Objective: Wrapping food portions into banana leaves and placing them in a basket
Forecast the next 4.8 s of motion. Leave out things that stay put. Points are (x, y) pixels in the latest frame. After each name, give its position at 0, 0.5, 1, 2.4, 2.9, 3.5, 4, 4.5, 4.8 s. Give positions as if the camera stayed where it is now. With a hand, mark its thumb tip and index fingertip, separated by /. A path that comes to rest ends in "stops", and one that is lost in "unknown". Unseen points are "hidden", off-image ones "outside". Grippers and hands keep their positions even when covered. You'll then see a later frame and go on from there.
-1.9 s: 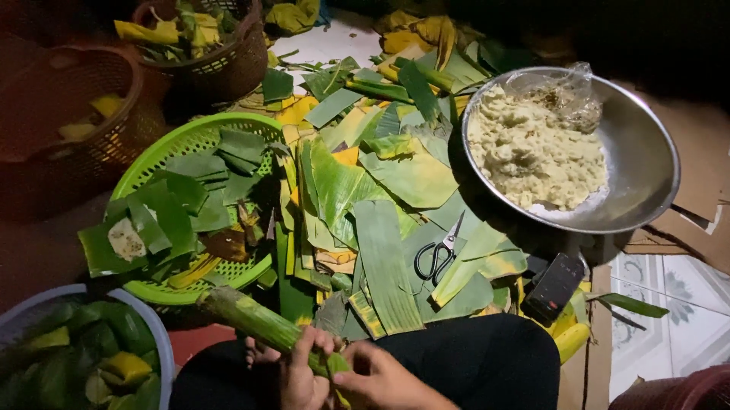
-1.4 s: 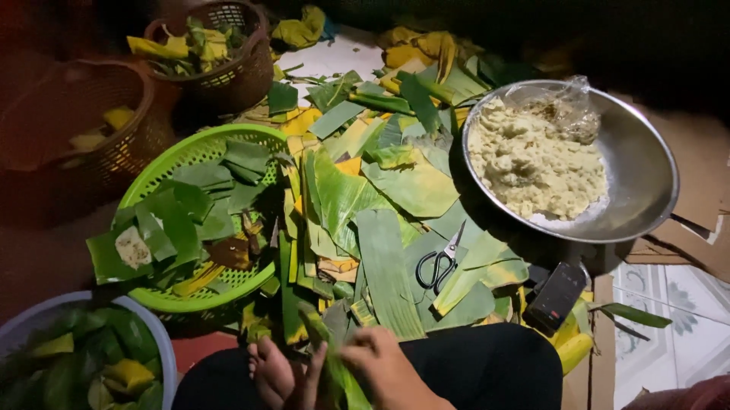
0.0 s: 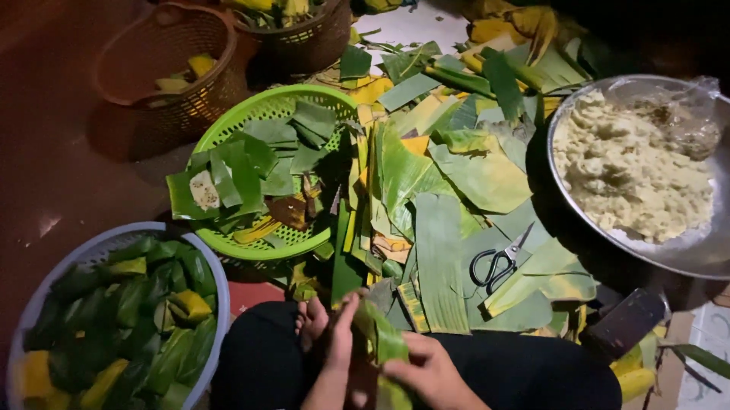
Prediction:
green banana leaf parcel: (386, 347) (375, 325) (344, 318) (157, 282) stops
pale yellow-green banana leaf wrapper: (485, 178) (485, 178) (485, 178) (485, 178) (485, 178) (485, 178) (485, 178) (489, 176) (465, 225)
small folded leaf food packet: (308, 134) (308, 134) (308, 134) (308, 134) (311, 133) (292, 217) (500, 300) (571, 273) (595, 286)
crumpled yellow-green leaf scrap: (464, 140) (464, 140) (464, 140) (464, 140) (464, 140) (464, 140) (464, 140) (464, 140) (491, 177)
left hand: (353, 297)/(366, 300) (367, 304)/(376, 299) (356, 340)/(331, 325) (288, 186)/(289, 185) (326, 139)/(310, 140) (287, 197)/(293, 197) (497, 309)/(497, 283) (477, 211)/(480, 202) (414, 227)/(416, 228)
right hand: (379, 366)/(371, 360) (395, 355)/(375, 324) (387, 338)/(384, 341) (403, 272)/(419, 239) (403, 276)/(418, 244) (400, 266)/(412, 243) (488, 332)/(487, 315) (556, 287)/(551, 283) (581, 298)/(571, 294)

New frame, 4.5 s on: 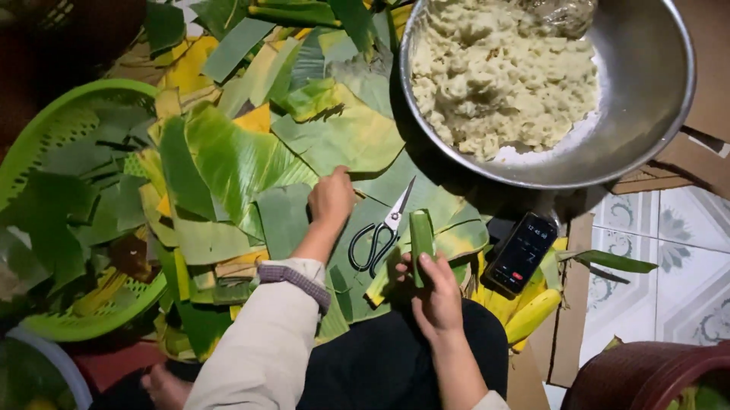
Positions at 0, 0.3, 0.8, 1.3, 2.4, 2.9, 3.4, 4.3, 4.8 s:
pale yellow-green banana leaf wrapper: (342, 137) (319, 212) (311, 264) (295, 284) (245, 398) outside outside (178, 406) outside
small folded leaf food packet: (422, 245) (454, 247) (384, 265) (312, 252) hidden hidden hidden hidden hidden
crumpled yellow-green leaf scrap: (310, 100) (333, 143) (338, 252) stops
left hand: (344, 181)/(347, 167) (259, 236)/(269, 232) (283, 278)/(284, 296) (280, 303)/(289, 295) (221, 401)/(213, 361) unknown
right hand: (422, 256)/(420, 249) (454, 255)/(444, 252) (389, 267)/(404, 287) (317, 256)/(326, 249) (297, 311)/(298, 312) (177, 349)/(166, 370) (173, 394)/(169, 404) outside outside

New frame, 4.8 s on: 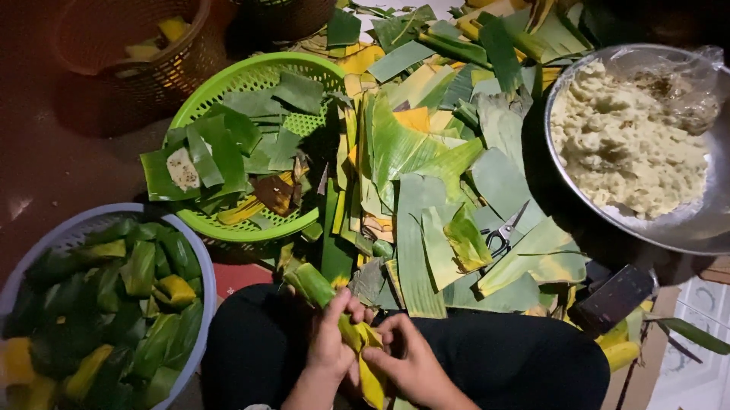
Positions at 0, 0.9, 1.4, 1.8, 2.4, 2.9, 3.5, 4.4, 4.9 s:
pale yellow-green banana leaf wrapper: (340, 319) (398, 321) (355, 317) (357, 332) (377, 327) (373, 309) (288, 302) (144, 304) (123, 315)
left hand: (347, 292)/(342, 299) (373, 316)/(372, 287) (321, 283)/(333, 294) (322, 284)/(331, 297) (354, 292)/(379, 292) (356, 292)/(373, 286) (316, 306)/(297, 293) (164, 296)/(139, 294) (209, 204)/(199, 199)
right hand: (367, 348)/(379, 347) (362, 331)/(366, 302) (383, 343)/(385, 329) (373, 349)/(381, 344) (375, 340)/(356, 308) (388, 334)/(385, 326) (370, 308)/(363, 309) (317, 284)/(328, 290) (311, 290)/(302, 289)

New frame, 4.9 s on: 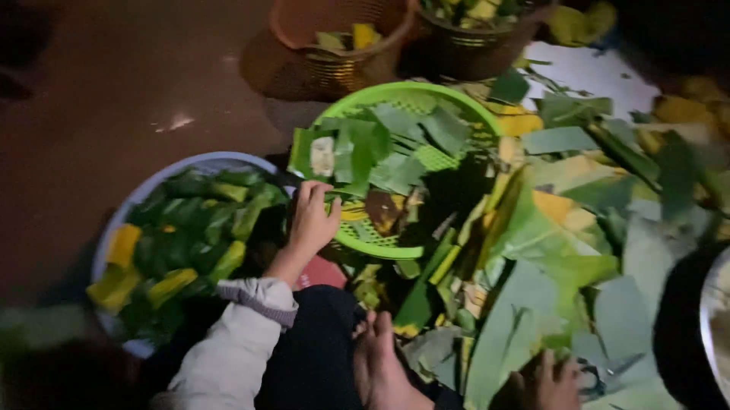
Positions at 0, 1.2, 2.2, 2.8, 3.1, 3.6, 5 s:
folded dull green leaf food packet: (445, 129) (445, 129) (445, 129) (445, 129) (446, 133) (499, 280) outside
large ribbed green banana leaf: (578, 272) (578, 272) (578, 272) (578, 272) (578, 272) (578, 272) (543, 348)
left hand: (336, 198)/(330, 189) (344, 162)/(335, 167) (401, 157)/(380, 136) (446, 140)/(437, 143) (439, 139)/(436, 139) (480, 283)/(488, 280) (505, 332)/(514, 305)
right hand: (382, 319)/(373, 314) (384, 319)/(367, 334) (508, 364)/(547, 348) (510, 367)/(546, 354) (496, 397)/(542, 365) (578, 371)/(541, 357) outside

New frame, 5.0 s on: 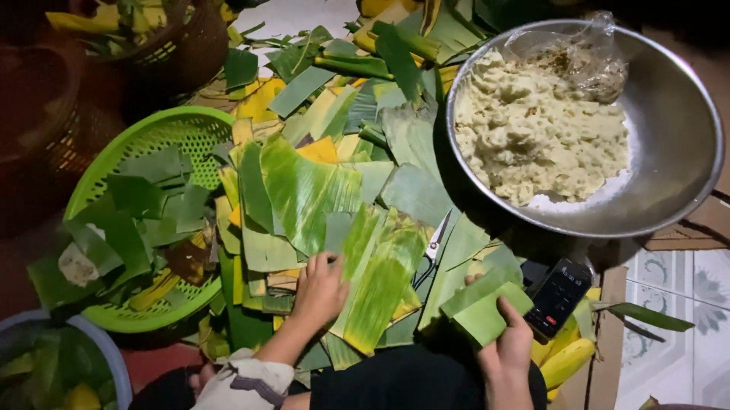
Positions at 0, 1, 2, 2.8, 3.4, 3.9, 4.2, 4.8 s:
folded dull green leaf food packet: (487, 305) (339, 325) (438, 287) (463, 283) (449, 311) (378, 257) (367, 262) (362, 265)
large ribbed green banana leaf: (376, 273) (347, 251) (364, 277) (377, 269) (378, 261) (396, 268) (379, 265) (358, 268)
left hand: (345, 284)/(339, 257) (318, 264)/(312, 273) (327, 283)/(330, 296) (392, 313)/(359, 295) (407, 327)/(403, 314) (356, 290)/(346, 272) (322, 259)/(303, 239) (292, 280)/(278, 255)
right hand: (503, 297)/(487, 278) (352, 332)/(348, 296) (448, 280)/(445, 276) (473, 277)/(477, 272) (453, 289)/(451, 282) (377, 257)/(382, 261) (376, 263)/(382, 264) (375, 266)/(386, 258)

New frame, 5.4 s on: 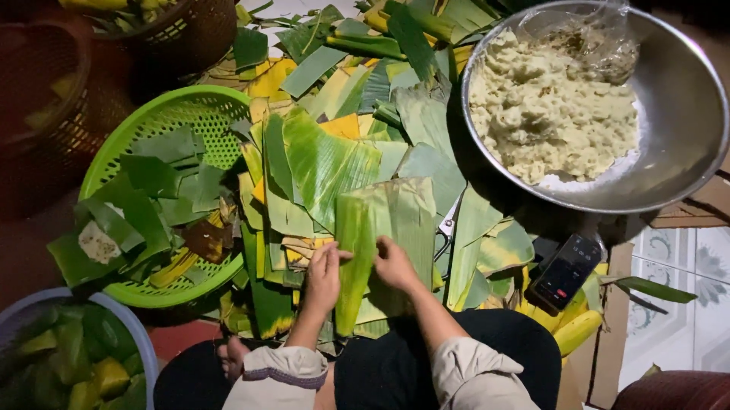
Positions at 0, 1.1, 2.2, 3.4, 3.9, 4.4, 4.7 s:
left hand: (331, 248)/(341, 250) (342, 253)/(333, 252) (337, 254)/(332, 263) (342, 259)/(333, 265) (340, 258)/(332, 264) (340, 255)/(333, 261) (342, 255)/(321, 253)
right hand: (368, 255)/(373, 244) (344, 260)/(355, 270) (349, 265)/(363, 261) (363, 262)/(366, 252) (364, 271)/(360, 265) (362, 271)/(372, 268) (354, 275)/(368, 278)

